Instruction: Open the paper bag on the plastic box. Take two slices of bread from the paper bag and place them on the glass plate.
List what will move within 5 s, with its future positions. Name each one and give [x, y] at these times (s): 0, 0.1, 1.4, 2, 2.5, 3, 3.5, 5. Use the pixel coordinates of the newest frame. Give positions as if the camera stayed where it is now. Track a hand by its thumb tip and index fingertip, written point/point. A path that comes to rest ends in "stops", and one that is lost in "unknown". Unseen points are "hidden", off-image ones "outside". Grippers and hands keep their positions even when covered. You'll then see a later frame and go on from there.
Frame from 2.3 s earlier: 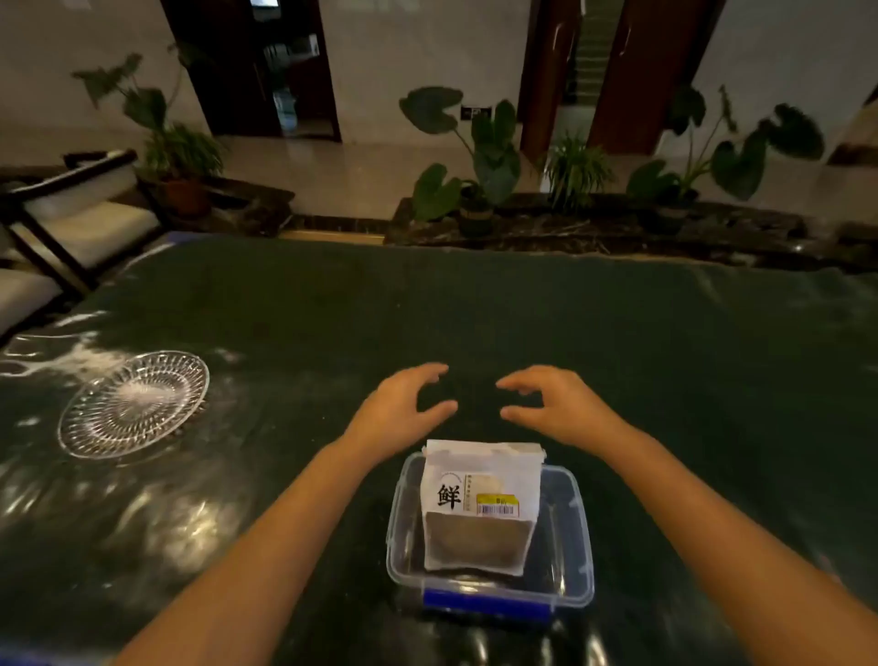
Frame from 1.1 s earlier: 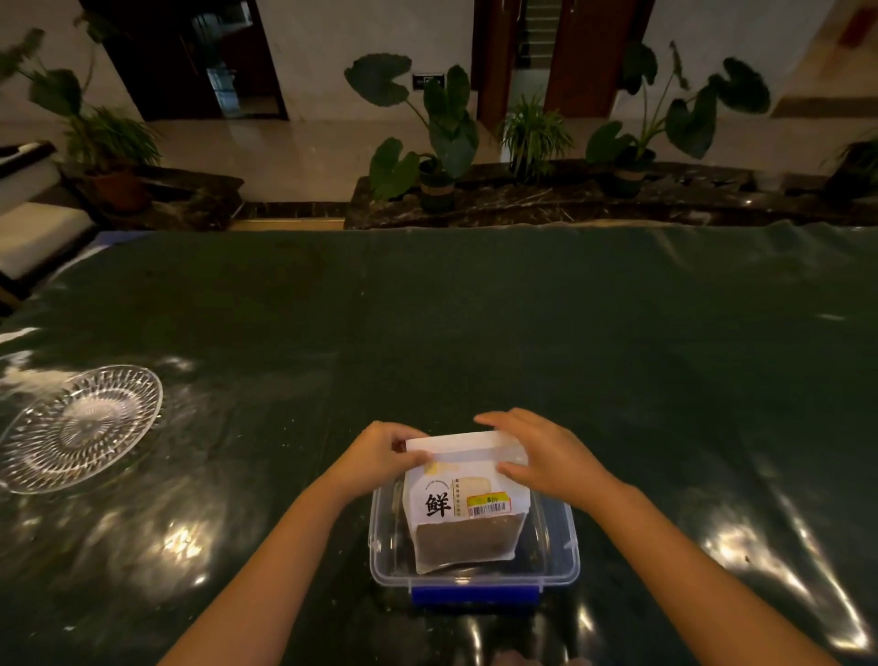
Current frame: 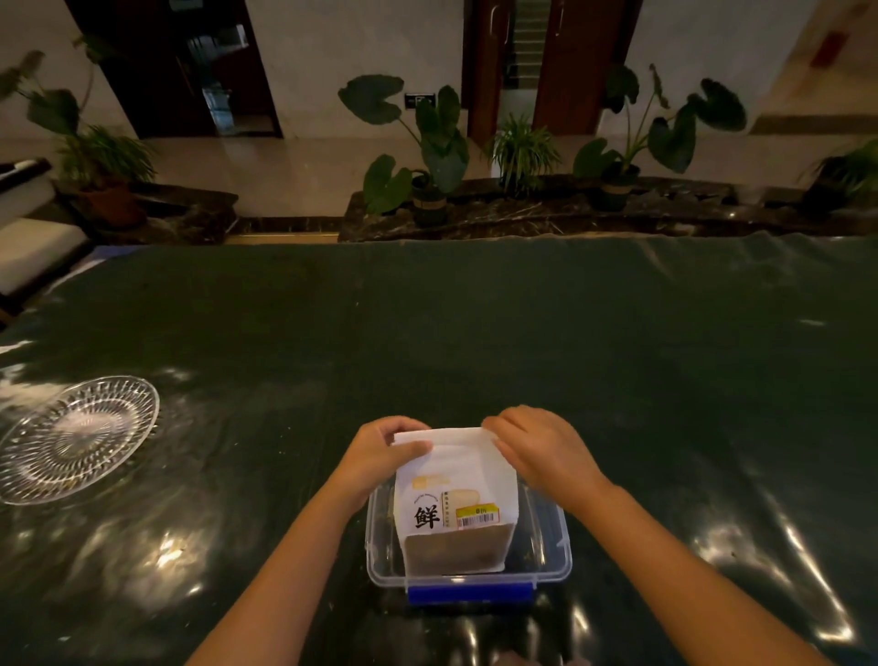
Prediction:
white paper bread bag: [457, 500] [454, 497] [460, 499] [457, 509] [453, 505] [460, 508] [471, 514] [477, 535]
pair of bread slices: hidden hidden [438, 509] [438, 509] [438, 509] [438, 509] [411, 503] [416, 535]
left hand: [432, 446]/[431, 426] [433, 456]/[430, 422] [438, 565]/[447, 538] [446, 470]/[416, 455] [416, 479]/[401, 475] [392, 492]/[399, 498] [398, 497]/[401, 504] [400, 521]/[405, 528]
right hand: [490, 452]/[483, 425] [485, 435]/[482, 427] [471, 449]/[463, 435] [469, 521]/[436, 459] [451, 566]/[441, 513] [444, 527]/[435, 505] [445, 546]/[457, 530] [454, 514]/[453, 510]

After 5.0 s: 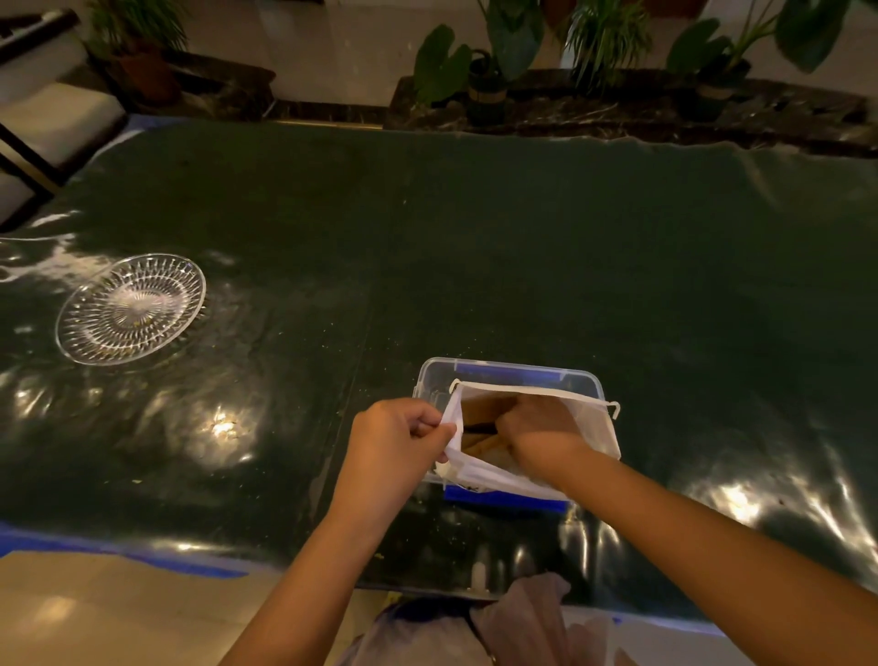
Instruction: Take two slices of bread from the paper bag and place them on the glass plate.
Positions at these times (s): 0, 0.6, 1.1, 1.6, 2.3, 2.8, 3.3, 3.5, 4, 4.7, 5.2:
white paper bread bag: [521, 446] [508, 426] [496, 384] stops
pair of bread slices: [483, 439] [536, 380] [639, 287] [614, 160] [20, 298] outside outside [4, 243] [118, 235] [126, 239] [115, 248]
left hand: [455, 423]/[460, 431] [464, 376]/[451, 346] [543, 299]/[547, 268] [511, 179]/[508, 168] [94, 299]/[90, 271] outside outside [32, 270]/[37, 253] [136, 253]/[134, 238] [134, 241]/[140, 230] [121, 263]/[125, 247]
right hand: [501, 424]/[499, 420] [548, 356]/[547, 365] [602, 271]/[600, 270] [597, 187]/[575, 173] [188, 259]/[196, 237] outside [25, 254]/[43, 253] [91, 252]/[100, 252] [174, 248]/[181, 249] [177, 248]/[190, 249] [153, 279]/[152, 274]

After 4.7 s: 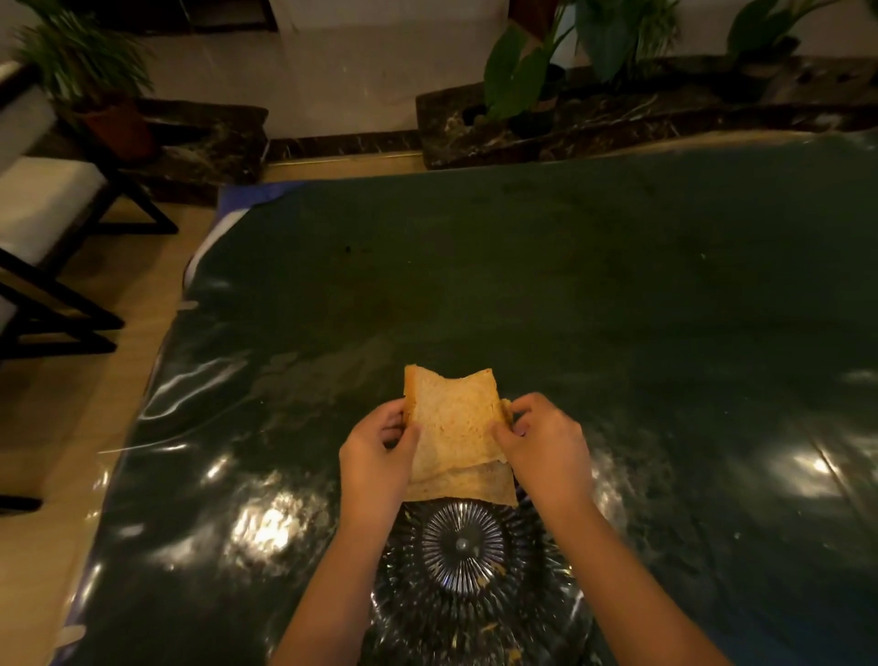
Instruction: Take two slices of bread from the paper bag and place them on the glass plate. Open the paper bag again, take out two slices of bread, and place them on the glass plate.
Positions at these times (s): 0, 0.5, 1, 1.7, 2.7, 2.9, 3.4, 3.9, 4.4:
pair of bread slices: [457, 437] [463, 466] [464, 474] stops
left hand: [418, 420]/[411, 395] [417, 471]/[416, 439] [418, 479]/[411, 462] [419, 485]/[413, 466] outside unknown
right hand: [492, 416]/[505, 411] [505, 495]/[515, 490] [505, 475]/[515, 464] [510, 468]/[505, 444] outside unknown

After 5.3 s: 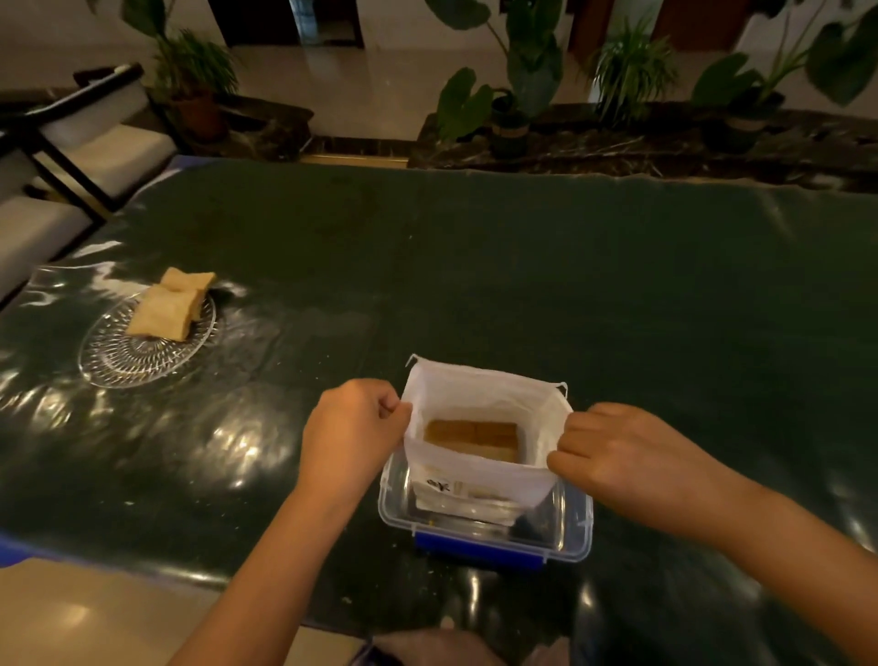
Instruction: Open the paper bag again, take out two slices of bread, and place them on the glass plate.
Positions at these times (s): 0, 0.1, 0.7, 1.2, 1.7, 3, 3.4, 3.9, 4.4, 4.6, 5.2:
white paper bread bag: [480, 446] [478, 454] [472, 434] [470, 441] [476, 446] [483, 422] [483, 422] hidden hidden hidden hidden
pair of bread slices: [472, 439] [472, 439] [457, 439] [461, 440] [482, 397] [402, 291] [156, 328] outside [33, 333] [70, 330] [140, 337]
left hand: [405, 407]/[407, 424] [403, 417]/[406, 430] [411, 420]/[414, 431] [410, 421]/[411, 433] [410, 401]/[413, 407] [353, 311]/[346, 265] [61, 376]/[62, 308] outside outside [27, 327]/[31, 302] [112, 331]/[119, 310]
right hand: [593, 493]/[572, 481] [575, 496]/[569, 487] [474, 455]/[472, 429] [469, 424]/[475, 417] [505, 390]/[496, 381] [458, 303]/[454, 250] [209, 330]/[198, 280] outside [64, 342]/[60, 310] [94, 341]/[105, 314] [153, 344]/[163, 327]

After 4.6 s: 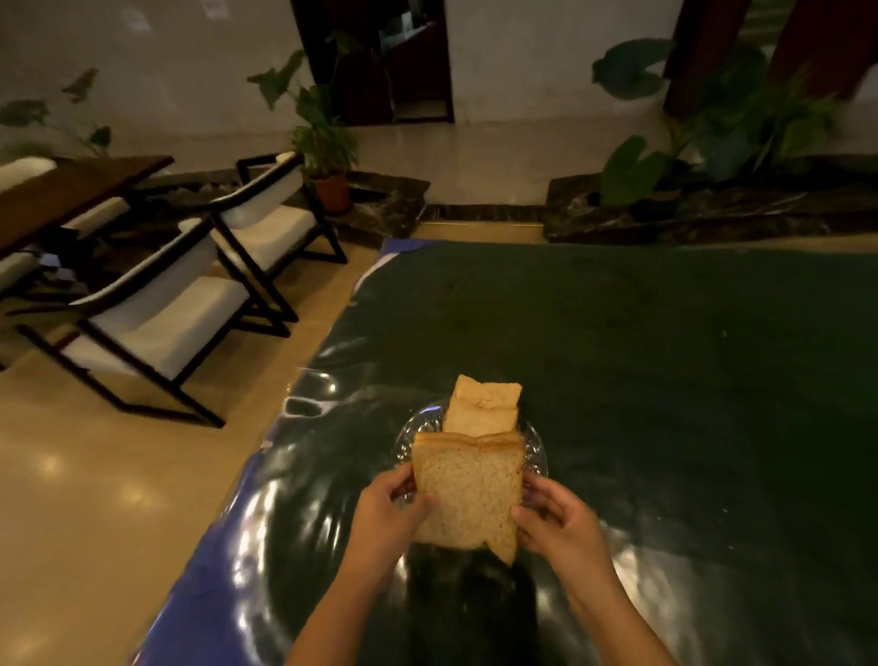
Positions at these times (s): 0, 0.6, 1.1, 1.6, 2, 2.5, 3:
pair of bread slices: [468, 493] [463, 472] [467, 470] [462, 470] [463, 485] stops
left hand: [433, 494]/[433, 459] [441, 468]/[440, 439] [445, 468]/[442, 439] [438, 464]/[440, 431] [434, 486]/[437, 455] [438, 483]/[445, 463] [434, 492]/[446, 477]
right hand: [510, 512]/[515, 473] [494, 487]/[498, 463] [497, 480]/[500, 462] [491, 478]/[498, 464] [494, 493]/[500, 480] [501, 489]/[499, 472] [498, 489]/[498, 470]

